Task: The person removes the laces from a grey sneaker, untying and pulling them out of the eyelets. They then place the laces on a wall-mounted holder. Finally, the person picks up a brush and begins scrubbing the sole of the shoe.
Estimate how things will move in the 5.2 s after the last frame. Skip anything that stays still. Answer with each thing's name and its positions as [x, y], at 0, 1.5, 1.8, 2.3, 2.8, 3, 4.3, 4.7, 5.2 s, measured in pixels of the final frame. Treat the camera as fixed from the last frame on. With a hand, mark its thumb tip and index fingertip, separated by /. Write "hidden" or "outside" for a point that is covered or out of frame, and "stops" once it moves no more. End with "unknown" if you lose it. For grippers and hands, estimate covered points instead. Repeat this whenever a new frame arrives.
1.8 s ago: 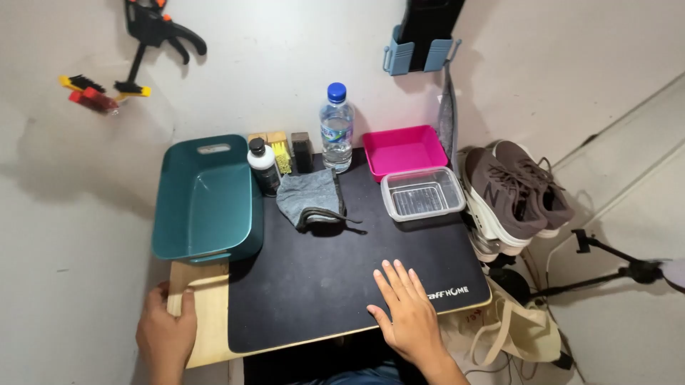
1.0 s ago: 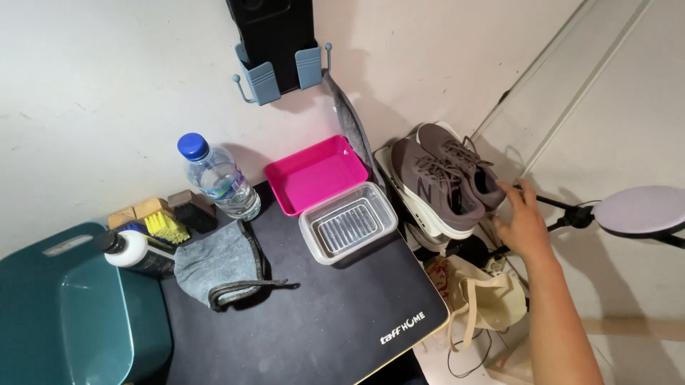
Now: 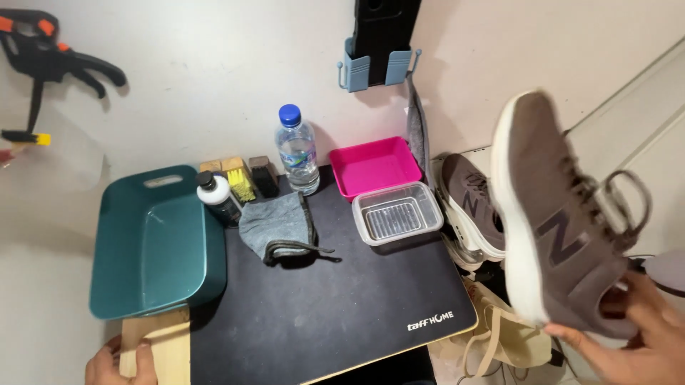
grey sneaker: [559, 219] [287, 313] [292, 315] [295, 317] [291, 318] [291, 320] [310, 310] [309, 310] [316, 304]
grey shoelace: [605, 203] [254, 318] [296, 301] [308, 302] [260, 322] [286, 317] [282, 312] [266, 306] [266, 306]
left hand: [145, 343]/[123, 341] [108, 362]/[136, 347] [292, 327]/[285, 301] [314, 313]/[311, 308] [100, 331]/[104, 320] [263, 325]/[243, 302] [213, 348]/[216, 352] [266, 334]/[249, 334] [302, 328]/[299, 303]
right hand: [546, 328]/[587, 300] [312, 331]/[313, 311] [312, 315]/[324, 315] [322, 307]/[323, 309] [324, 319]/[315, 313] [323, 327]/[318, 324] [448, 243]/[447, 255] [337, 362]/[345, 321] [353, 333]/[350, 295]

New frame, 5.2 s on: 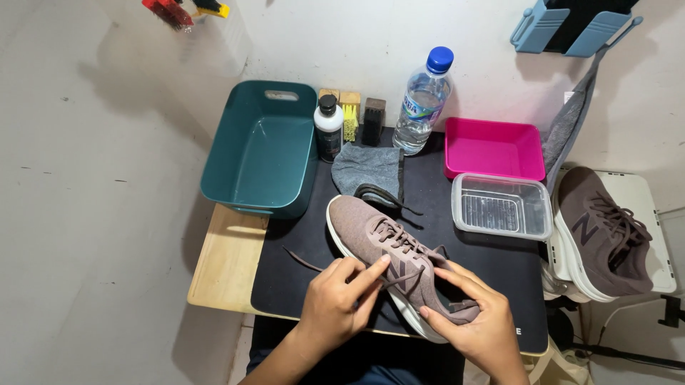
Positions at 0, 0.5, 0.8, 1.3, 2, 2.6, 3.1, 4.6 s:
grey sneaker: [397, 265] [396, 265] [392, 267] [378, 255] [378, 261] [381, 257] [393, 243] [391, 226]
grey shoelace: [399, 243] [399, 243] [399, 243] [370, 240] [381, 239] [382, 242] [402, 222] [406, 194]
left hand: [379, 281]/[387, 257] [374, 276]/[360, 234] [366, 272]/[319, 222] [377, 267]/[369, 247] [383, 278]/[381, 244] [378, 265]/[379, 247] [393, 248]/[383, 242] [392, 240]/[391, 233]
right hand: [423, 308]/[433, 271] [420, 309]/[431, 272] [417, 312]/[430, 273] [403, 316]/[407, 260] [407, 252]/[390, 236] [405, 263]/[402, 260] [411, 247]/[417, 244] [424, 191]/[421, 207]

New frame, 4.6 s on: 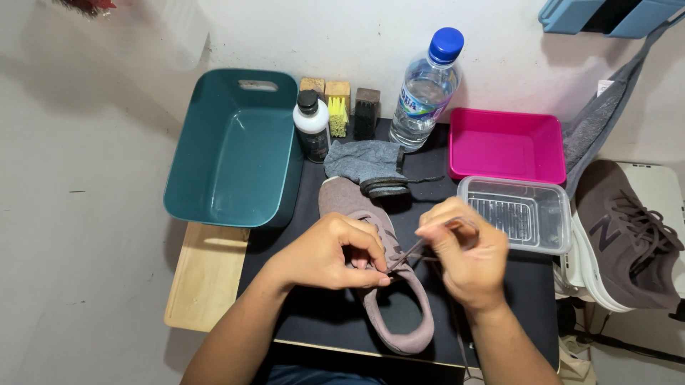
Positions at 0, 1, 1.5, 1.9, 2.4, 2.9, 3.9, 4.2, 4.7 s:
grey sneaker: [383, 265] [395, 269] [397, 262] [395, 272] [382, 265] [375, 264] [380, 262] [378, 269] [380, 273]
grey shoelace: [398, 259] [402, 249] [390, 256] [377, 257] [369, 253] [369, 264] [378, 254] [361, 250] [367, 248]
left hand: [385, 279]/[384, 271] [397, 300]/[389, 263] [387, 290]/[382, 282] [369, 292]/[367, 293] [377, 282]/[387, 292] [356, 305]/[363, 318] [412, 376]/[405, 373] [381, 312]/[357, 300] [367, 264]/[369, 267]
right hand: [424, 221]/[420, 238] [415, 217]/[420, 229] [391, 290]/[400, 191] [415, 275]/[391, 221] [407, 258]/[404, 240] [409, 258]/[397, 240] [406, 248]/[417, 237] [391, 260]/[402, 250] [405, 261]/[408, 259]

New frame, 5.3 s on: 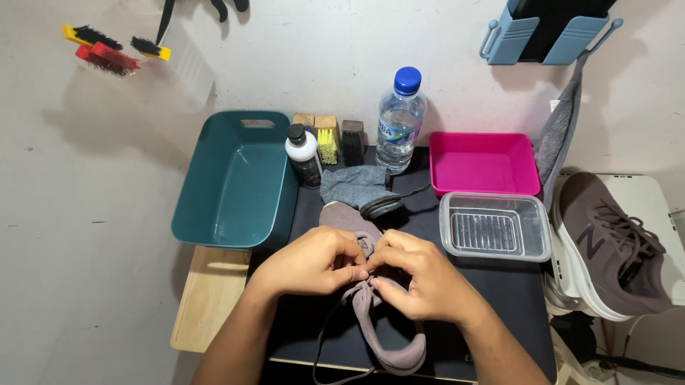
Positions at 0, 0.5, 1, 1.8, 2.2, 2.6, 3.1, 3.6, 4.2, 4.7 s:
grey sneaker: [371, 283] [362, 274] [358, 274] [355, 276] [355, 276] [362, 274] [359, 275] [364, 274] [361, 274] [367, 275]
grey shoelace: [364, 269] [358, 259] [356, 262] [354, 259] [353, 259] [361, 253] [358, 258] [363, 253] [359, 258] [368, 252]
left hand: [363, 274]/[361, 279] [350, 263]/[346, 268] [350, 269]/[342, 271] [352, 270]/[344, 273] [350, 268]/[343, 272] [348, 272]/[341, 277] [350, 271]/[347, 275] [352, 273]/[345, 275] [355, 270]/[346, 274] [358, 260]/[356, 253]
right hand: [375, 281]/[367, 271] [364, 268]/[366, 270] [361, 268]/[357, 261] [357, 272]/[349, 265] [351, 273]/[355, 269] [387, 231]/[383, 214] [354, 277]/[352, 273] [375, 234]/[373, 226] [366, 257]/[370, 264] [375, 237]/[377, 236]

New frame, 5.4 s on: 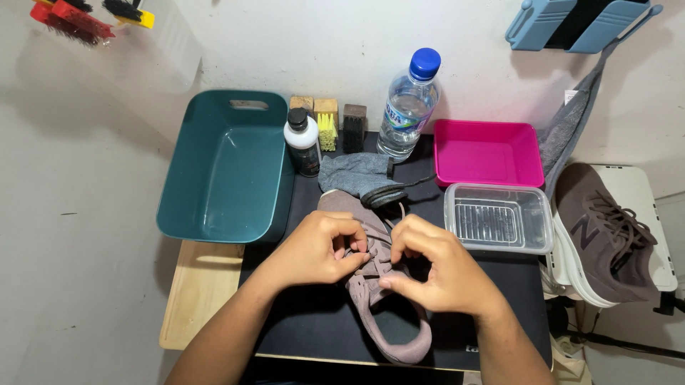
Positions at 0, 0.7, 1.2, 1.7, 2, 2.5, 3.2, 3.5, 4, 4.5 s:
grey sneaker: [375, 274] [381, 273] [385, 278] [382, 284] [385, 288] [388, 292] [376, 285] stops
grey shoelace: [375, 255] [379, 257] [392, 268] [373, 273] [380, 271] [392, 268] [360, 279] [363, 268] [370, 254] [352, 252]
left hand: [364, 258]/[365, 251] [361, 271]/[351, 276] [393, 293]/[383, 278] [309, 297]/[306, 296] [379, 296]/[366, 283] [399, 296]/[388, 289] [218, 352]/[228, 351] [325, 291]/[312, 268] [357, 256]/[357, 254] [270, 311]/[270, 321]
right hand: [381, 278]/[395, 262] [402, 276]/[416, 274] [405, 281]/[410, 277] [412, 281]/[419, 277] [409, 285]/[416, 280] [408, 287]/[417, 283] [411, 281]/[418, 279] [407, 282]/[406, 276] [382, 274]/[402, 268] [388, 272]/[385, 263]

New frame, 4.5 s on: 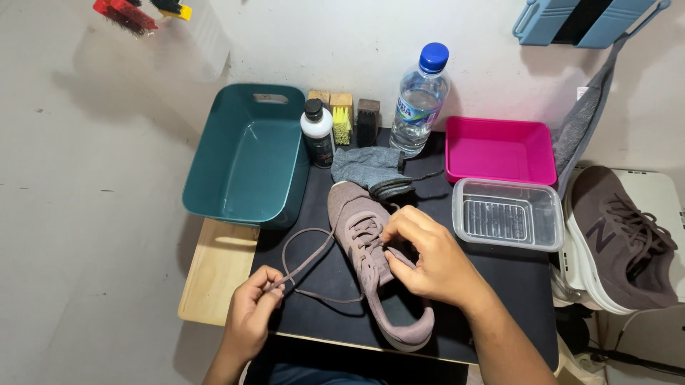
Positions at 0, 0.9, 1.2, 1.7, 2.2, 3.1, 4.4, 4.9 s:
grey sneaker: [379, 263] [366, 266] [369, 267] [372, 271] [364, 271] [368, 273] stops
grey shoelace: [359, 237] [358, 236] [362, 242] [370, 242] [356, 245] [368, 250] [367, 251] [370, 243]
left hand: [279, 287]/[279, 297] [362, 292]/[352, 254] [362, 291]/[352, 257] [360, 295]/[346, 255] [361, 292]/[346, 280] [349, 289]/[339, 295] [351, 286]/[346, 295] [362, 284]/[354, 259]
right hand: [390, 254]/[387, 244] [366, 253]/[370, 253] [388, 240]/[383, 228] [416, 216]/[413, 224] [367, 263]/[365, 261] [431, 218]/[422, 222] [384, 276]/[386, 281] [429, 342]/[439, 336]

